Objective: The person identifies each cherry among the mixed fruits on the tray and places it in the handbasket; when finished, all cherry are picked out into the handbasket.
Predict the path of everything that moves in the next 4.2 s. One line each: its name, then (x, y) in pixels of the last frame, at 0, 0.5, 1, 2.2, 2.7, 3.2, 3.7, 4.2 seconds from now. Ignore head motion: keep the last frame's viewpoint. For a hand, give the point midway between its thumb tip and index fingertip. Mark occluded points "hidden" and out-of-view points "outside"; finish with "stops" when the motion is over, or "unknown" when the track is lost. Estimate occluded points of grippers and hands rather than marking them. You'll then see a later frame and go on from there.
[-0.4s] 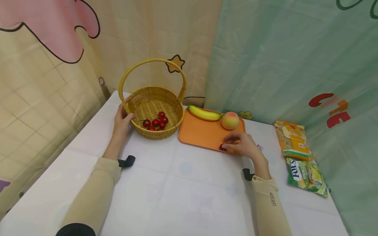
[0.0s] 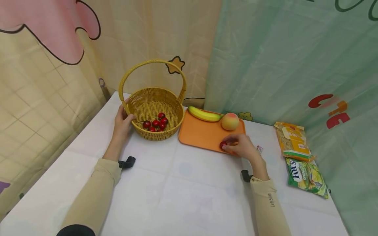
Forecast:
dark red cherry: (223, 145) (222, 143) (205, 125) (172, 113) stops
right hand: (222, 145) (219, 143) (203, 126) (180, 106) (203, 121) (229, 133) (231, 134) (237, 131)

